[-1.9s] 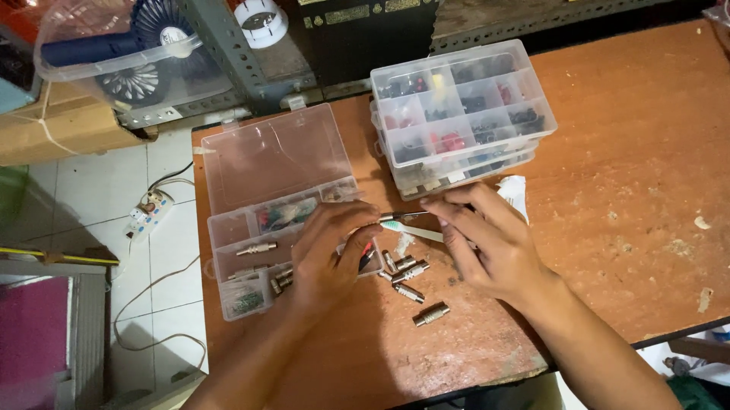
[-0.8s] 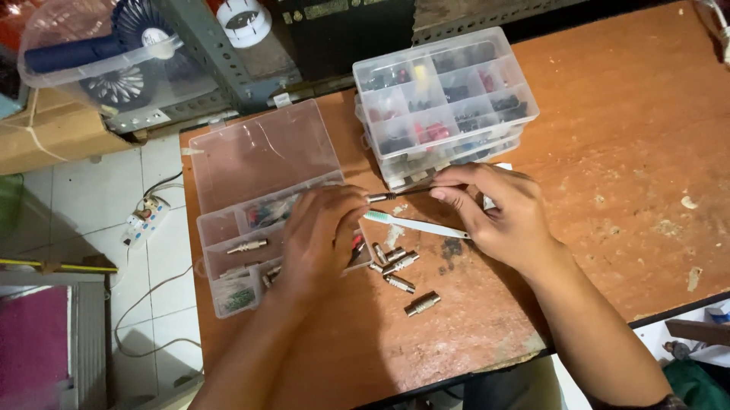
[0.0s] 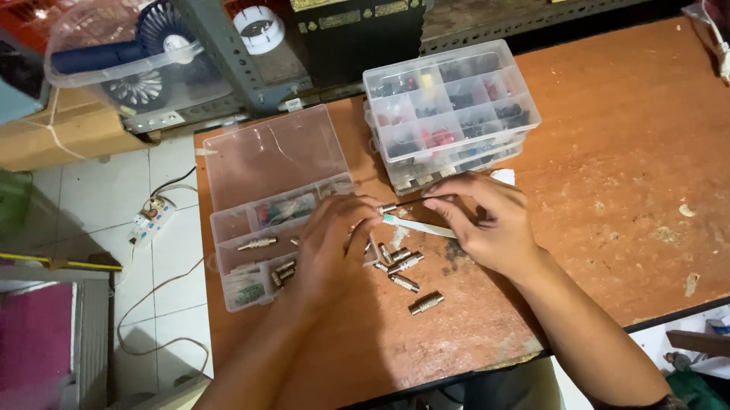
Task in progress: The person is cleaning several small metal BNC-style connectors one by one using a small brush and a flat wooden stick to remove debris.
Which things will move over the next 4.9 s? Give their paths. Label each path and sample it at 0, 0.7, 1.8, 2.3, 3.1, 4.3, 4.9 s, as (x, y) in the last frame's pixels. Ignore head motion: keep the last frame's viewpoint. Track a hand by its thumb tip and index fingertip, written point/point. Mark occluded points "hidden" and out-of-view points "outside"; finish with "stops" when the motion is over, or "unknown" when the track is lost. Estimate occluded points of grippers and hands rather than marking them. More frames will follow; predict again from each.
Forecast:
thin black brush: (420, 200) (430, 206) (438, 206) (435, 211) stops
right hand: (430, 200)/(433, 194) (427, 201)/(436, 190) (454, 202)/(477, 178) (438, 207)/(454, 186) (434, 209)/(456, 185) (443, 215)/(484, 195) (437, 219)/(477, 200)

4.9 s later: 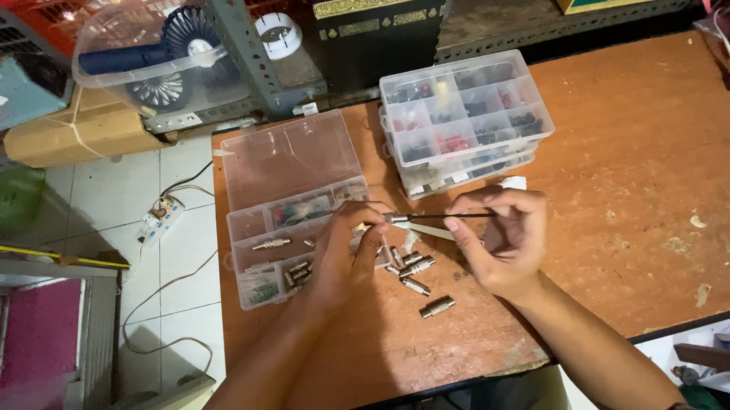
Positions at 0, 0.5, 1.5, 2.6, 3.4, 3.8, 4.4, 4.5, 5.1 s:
thin black brush: (449, 215) (452, 215) (451, 213) (439, 214) (438, 215) (438, 204) (429, 217) (428, 213) (415, 208)
ribbed metal connector: (394, 218) (395, 220) (380, 211) (389, 214) (382, 210) (382, 209) (382, 209) (381, 208) (373, 202)
left hand: (384, 225)/(380, 221) (391, 229)/(382, 221) (389, 213)/(388, 202) (396, 214)/(397, 201) (383, 209)/(386, 192) (381, 213)/(381, 197) (370, 208)/(381, 203) (370, 209)/(381, 201) (365, 205)/(371, 191)
right hand: (451, 222)/(493, 204) (452, 222)/(496, 202) (459, 217)/(500, 206) (450, 221)/(462, 221) (455, 214)/(451, 220) (465, 205)/(462, 204) (457, 208)/(461, 236) (455, 205)/(456, 223) (447, 207)/(450, 213)

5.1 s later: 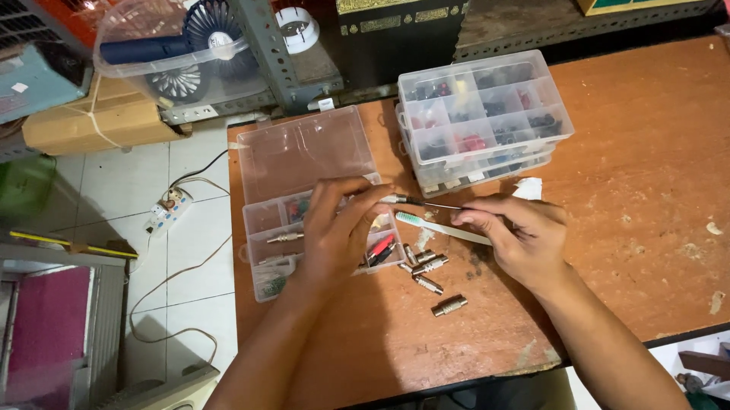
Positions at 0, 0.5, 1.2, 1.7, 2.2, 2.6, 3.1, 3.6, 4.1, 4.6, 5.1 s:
thin black brush: (439, 206) (443, 206) (430, 202) (448, 184) (444, 192) (442, 206) (440, 226) (424, 214) stops
white toothbrush with green bristles: (445, 229) (445, 229) (445, 229) (445, 229) (445, 229) (445, 229) (437, 230) (435, 218) (451, 208) (428, 239) (426, 233)
ribbed metal connector: (389, 199) (389, 201) (321, 216) (333, 230) stops
ribbed metal connector: (430, 265) (430, 265) (430, 265) hidden hidden hidden (401, 200) (388, 195) (380, 196) (392, 208) (397, 206)
left hand: (382, 202)/(390, 189) (382, 205)/(392, 190) (324, 225)/(331, 217) (427, 281)/(436, 264) (435, 258)/(436, 256) (429, 241)/(444, 227) (403, 212)/(395, 193) (386, 200)/(386, 193) (370, 192)/(376, 179) (387, 209)/(390, 176) (395, 218)/(404, 173)
right hand: (464, 207)/(466, 213) (461, 203)/(463, 210) (436, 194)/(441, 193) (449, 186)/(436, 182) (442, 188)/(430, 191) (441, 209)/(436, 213) (431, 232)/(431, 218) (434, 226)/(439, 219) (448, 207)/(442, 196) (423, 239)/(417, 228) (430, 230)/(420, 218)

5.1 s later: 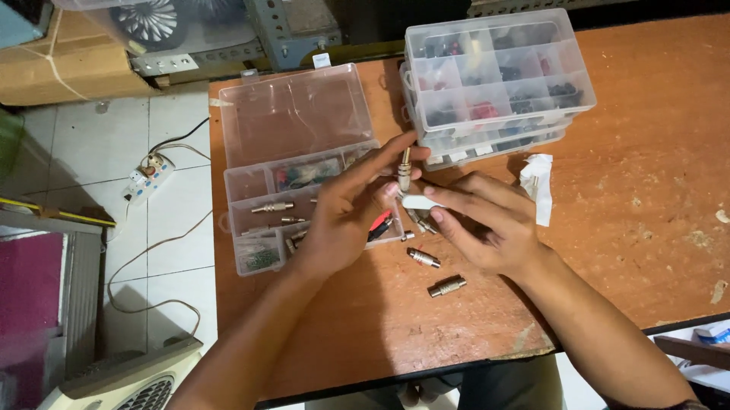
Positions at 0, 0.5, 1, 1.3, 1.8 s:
white toothbrush with green bristles: (433, 205) (451, 184) (438, 191) (463, 190) (568, 116)
ribbed metal connector: (404, 173) (420, 186) (412, 183) (411, 169) (432, 106)
left hand: (401, 187)/(414, 135) (412, 211)/(427, 151) (407, 211)/(422, 153) (409, 203)/(425, 127) (432, 175)/outside
right hand: (437, 203)/(427, 189) (451, 190)/(444, 172) (444, 195)/(432, 177) (461, 200)/(435, 175) (595, 118)/(556, 58)

